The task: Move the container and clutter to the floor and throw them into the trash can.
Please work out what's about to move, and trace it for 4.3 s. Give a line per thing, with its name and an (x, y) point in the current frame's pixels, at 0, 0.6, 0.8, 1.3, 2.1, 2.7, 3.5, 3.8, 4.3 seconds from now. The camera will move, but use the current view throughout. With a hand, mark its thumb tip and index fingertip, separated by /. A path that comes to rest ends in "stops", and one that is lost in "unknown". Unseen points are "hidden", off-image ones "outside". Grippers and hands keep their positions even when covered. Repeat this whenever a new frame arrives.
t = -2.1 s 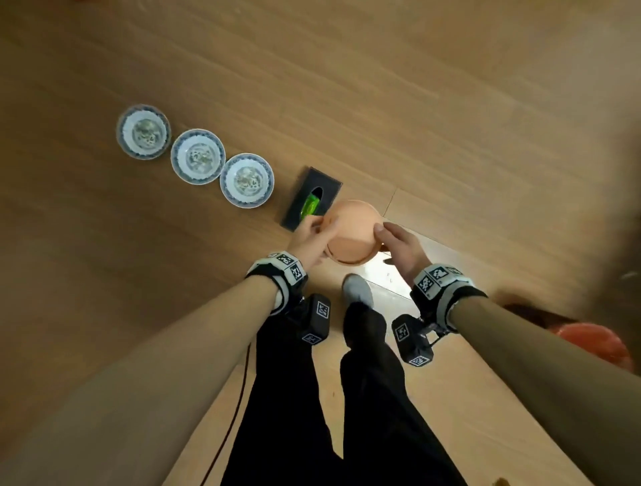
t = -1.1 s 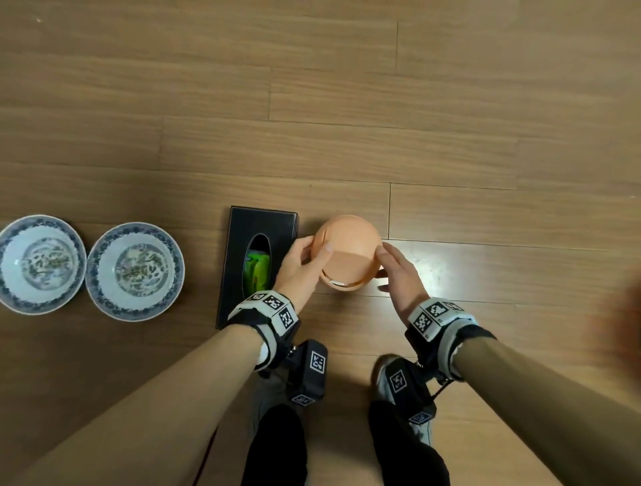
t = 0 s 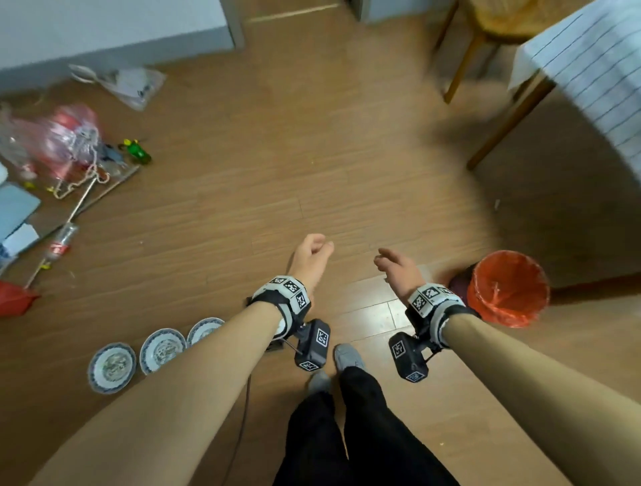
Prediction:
left hand: (332, 241)/(328, 237) (629, 260)/(604, 235) outside outside outside outside outside outside outside
right hand: (375, 263)/(377, 253) outside outside outside outside outside outside outside outside

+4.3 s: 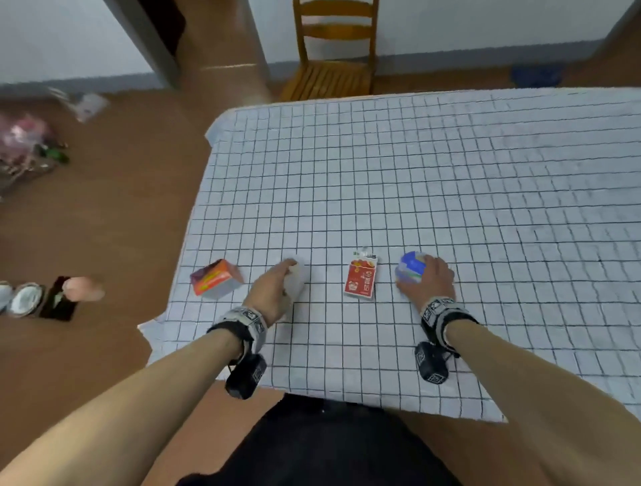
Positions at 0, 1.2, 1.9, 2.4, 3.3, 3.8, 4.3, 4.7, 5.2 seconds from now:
small orange box: (216, 279) (236, 278) (239, 285) (174, 310) (107, 307) (126, 309) (171, 322) (174, 327) (185, 328)
clear plastic bag: (294, 280) (212, 247) (209, 260) (118, 295) outside outside (83, 294) (86, 306) (86, 319)
red drink carton: (361, 277) (346, 281) (308, 288) (248, 294) (108, 300) (85, 313) (135, 318) (132, 320) hidden
blue and white wrapper: (412, 267) (366, 258) (338, 266) (272, 265) (167, 275) (162, 295) (203, 299) (207, 313) (211, 323)
left hand: (284, 292)/(294, 261) (227, 281)/(223, 247) (225, 289)/(216, 260) (149, 329)/(133, 300) (39, 319)/(29, 295) (52, 313)/(49, 288) (122, 312)/(117, 297) (122, 330)/(121, 307) (133, 338)/(136, 308)
right hand: (399, 281)/(422, 262) (332, 285)/(371, 254) (309, 292)/(329, 267) (247, 300)/(261, 268) (110, 308)/(130, 283) (84, 317)/(107, 297) (148, 306)/(165, 298) (152, 318)/(164, 315) (155, 325)/(167, 320)

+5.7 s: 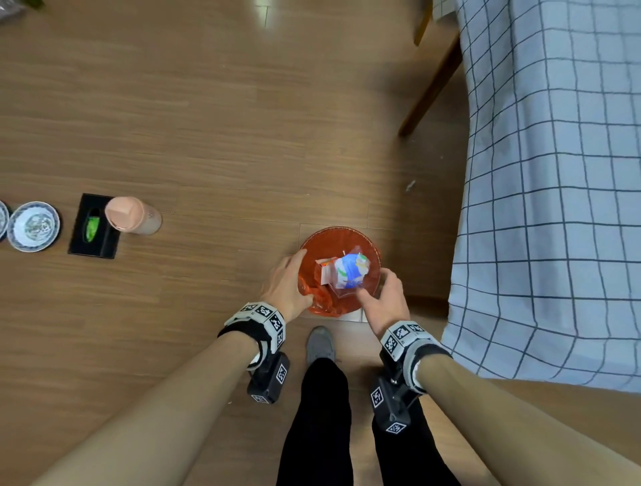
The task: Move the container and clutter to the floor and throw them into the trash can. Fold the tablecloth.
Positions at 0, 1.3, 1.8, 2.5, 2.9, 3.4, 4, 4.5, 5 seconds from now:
white checked tablecloth: (551, 190) (551, 190) (551, 190) (551, 190) (551, 190) outside outside outside outside
left hand: (314, 295)/(301, 248) (509, 420)/(566, 368) (433, 306)/(525, 301) (515, 338)/(555, 367) outside outside outside outside outside
right hand: (356, 288)/(378, 269) outside/(634, 473) (522, 467)/(540, 454) (523, 481)/(544, 471) (620, 423)/outside outside outside outside outside

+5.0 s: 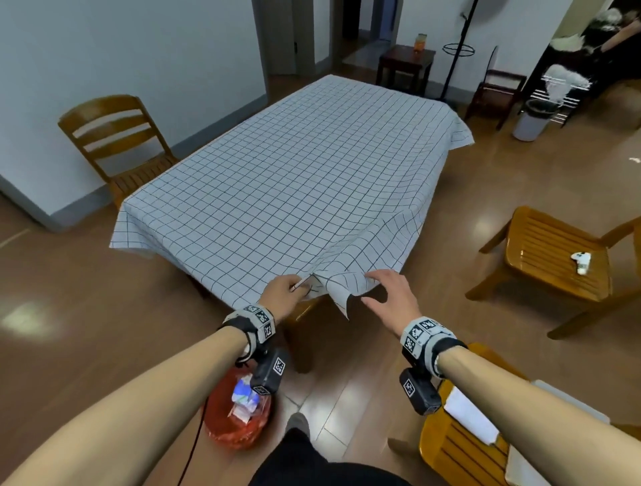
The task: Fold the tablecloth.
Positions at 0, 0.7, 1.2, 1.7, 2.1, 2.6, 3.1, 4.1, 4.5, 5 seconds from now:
white checked tablecloth: (301, 190) (274, 179) (297, 168) (313, 168) (313, 165) (303, 159) (287, 165) (287, 168) (271, 187) (267, 194)
left hand: (308, 285)/(305, 297) (291, 266)/(286, 258) (279, 277)/(264, 254) (252, 263)/(262, 268) (252, 280)/(253, 272) (250, 206)/(249, 220) (242, 210)/(239, 222) (190, 244)/(194, 253) (263, 280)/(239, 299) (264, 305)/(253, 311)
right hand: (364, 298)/(365, 276) (332, 233)/(339, 242) (293, 212)/(299, 218) (305, 239)/(298, 229) (292, 213)/(305, 214) (293, 220)/(297, 221) (338, 235)/(339, 232) (267, 193)/(270, 199) (260, 216)/(265, 215) (260, 216)/(266, 218)

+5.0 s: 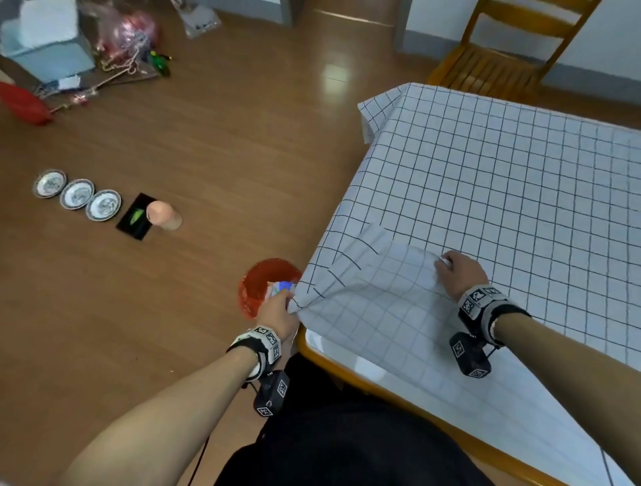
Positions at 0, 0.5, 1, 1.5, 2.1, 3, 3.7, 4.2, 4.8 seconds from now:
white checked tablecloth: (486, 256) (498, 260) (521, 255) (522, 260) (530, 263) (527, 273) (475, 255) (433, 241) (479, 247)
left hand: (304, 315)/(297, 302) (283, 279)/(289, 282) (312, 249)/(317, 247) (323, 261)/(338, 242) (320, 256)/(326, 243) (294, 247)/(283, 251) (282, 302)/(267, 298) (273, 302)/(250, 316) (300, 261)/(305, 249)
right hand: (439, 260)/(442, 269) (448, 255)/(463, 241) (374, 271)/(384, 227) (414, 223)/(408, 226) (425, 234)/(435, 249) (462, 209)/(462, 221) (371, 199)/(367, 201) (332, 221)/(328, 221) (403, 257)/(412, 233)

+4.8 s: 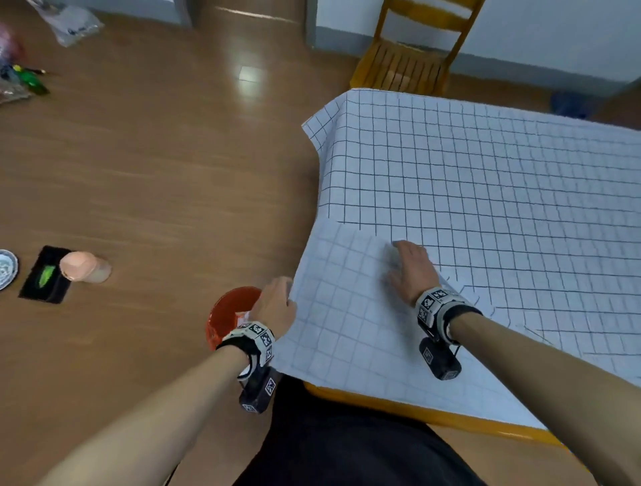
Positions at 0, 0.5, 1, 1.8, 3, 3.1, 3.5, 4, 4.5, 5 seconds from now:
white checked tablecloth: (466, 251) (536, 272) (622, 300) (592, 274) outside outside outside outside outside outside
left hand: (290, 299)/(291, 283) (390, 305)/(398, 293) (490, 352)/(490, 335) (541, 361)/(570, 346) (628, 367)/(622, 369) (629, 353)/(620, 353) (608, 313)/(597, 306) outside outside outside
right hand: (393, 270)/(395, 245) (510, 363)/(518, 337) (575, 386)/(573, 365) (597, 389)/(591, 376) outside outside outside outside outside outside

